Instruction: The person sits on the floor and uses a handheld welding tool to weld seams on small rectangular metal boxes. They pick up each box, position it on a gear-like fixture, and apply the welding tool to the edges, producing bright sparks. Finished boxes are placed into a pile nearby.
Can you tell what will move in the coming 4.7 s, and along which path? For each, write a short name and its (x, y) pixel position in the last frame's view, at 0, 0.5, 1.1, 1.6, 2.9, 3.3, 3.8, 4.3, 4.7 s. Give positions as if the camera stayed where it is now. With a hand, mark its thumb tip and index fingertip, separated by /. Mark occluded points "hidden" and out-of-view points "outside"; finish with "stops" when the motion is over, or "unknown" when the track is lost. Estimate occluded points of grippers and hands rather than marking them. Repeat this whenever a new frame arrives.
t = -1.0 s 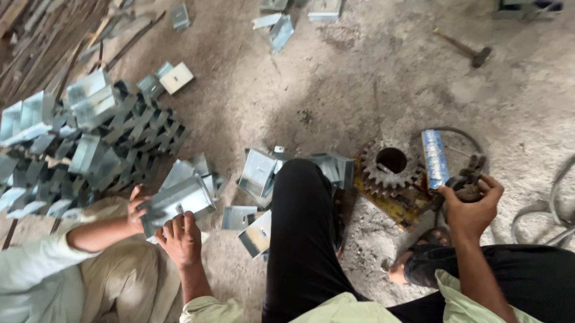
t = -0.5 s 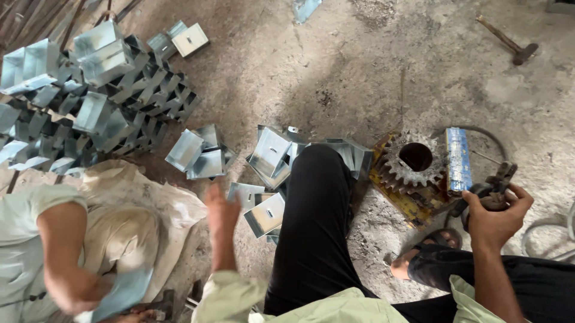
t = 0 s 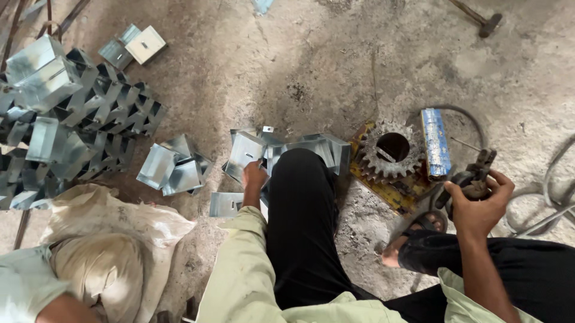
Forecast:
welding electrode holder: (473, 179) (472, 189) (486, 181) (477, 179) (478, 177) (482, 175) (496, 177) (492, 178) (470, 179)
rectangular galvanized metal box: (244, 156) (316, 85) (422, 137) (427, 138) (427, 138) (427, 138) (432, 139) (429, 102) (407, 120)
left hand: (262, 167)/(261, 159) (289, 104)/(300, 82) (409, 145)/(432, 122) (416, 104)/(417, 74) (386, 77)/(388, 66) (388, 75)/(389, 63) (425, 125)/(427, 102) (421, 116)/(416, 108) (405, 119)/(404, 122)
right hand: (447, 183)/(490, 177) (467, 183)/(473, 180) (455, 185)/(499, 177) (451, 188)/(498, 167) (449, 188)/(495, 169) (452, 188)/(495, 170) (460, 183)/(514, 173) (458, 185)/(513, 174) (443, 188)/(490, 169)

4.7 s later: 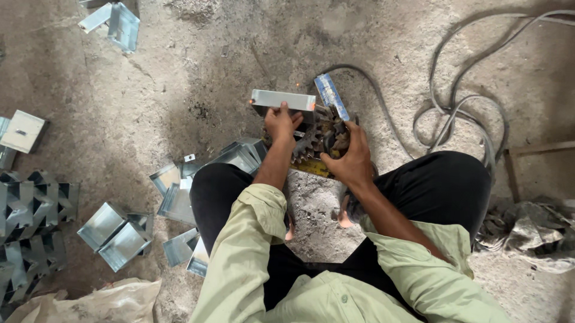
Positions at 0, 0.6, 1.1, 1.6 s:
welding electrode holder: (338, 137) (338, 136) (340, 134) (350, 130)
left hand: (284, 104)/(285, 107) (278, 106)/(278, 115) (262, 98)/(267, 102) (260, 106)/(266, 111)
right hand: (324, 155)/(347, 122) (326, 156)/(347, 124) (325, 156)/(346, 124) (331, 147)/(361, 119)

